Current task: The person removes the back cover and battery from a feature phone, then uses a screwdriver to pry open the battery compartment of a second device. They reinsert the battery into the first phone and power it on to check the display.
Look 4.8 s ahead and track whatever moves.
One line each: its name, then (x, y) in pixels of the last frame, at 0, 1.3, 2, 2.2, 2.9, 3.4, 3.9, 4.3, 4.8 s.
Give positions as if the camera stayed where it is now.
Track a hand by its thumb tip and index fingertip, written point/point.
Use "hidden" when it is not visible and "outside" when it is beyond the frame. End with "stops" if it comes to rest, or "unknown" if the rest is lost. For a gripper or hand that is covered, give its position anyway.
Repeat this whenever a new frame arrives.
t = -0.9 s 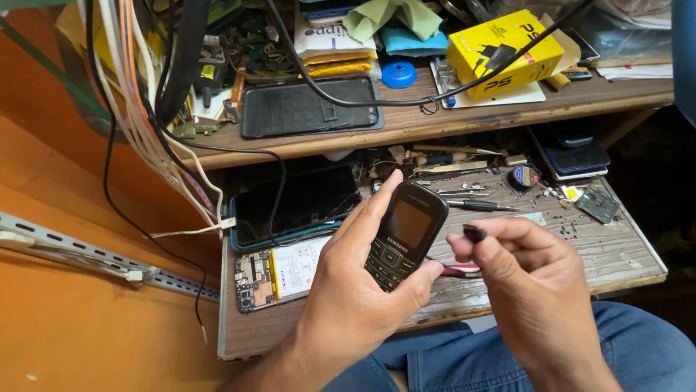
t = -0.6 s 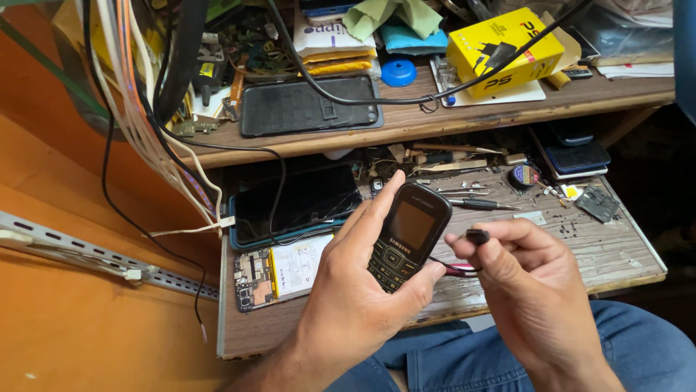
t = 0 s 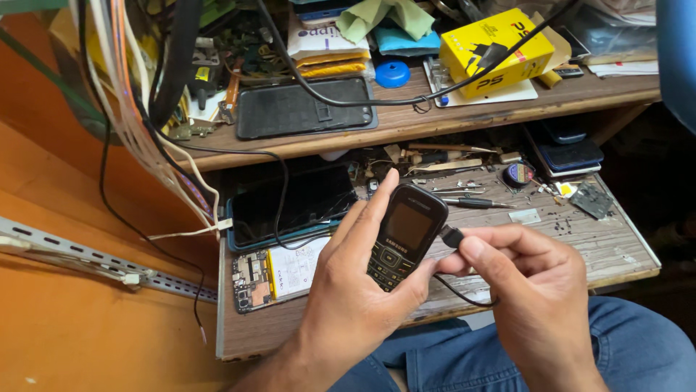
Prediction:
black Samsung feature phone: (406, 236) (404, 233) (404, 219) stops
black charging cable with plug: (452, 237) (438, 221) (438, 201) stops
left hand: (426, 266)/(390, 172) (421, 269)/(380, 166) (426, 248)/(377, 171) stops
right hand: (476, 246)/(465, 236) (452, 225)/(442, 217) (432, 250)/(435, 219) (428, 255)/(432, 222) stops

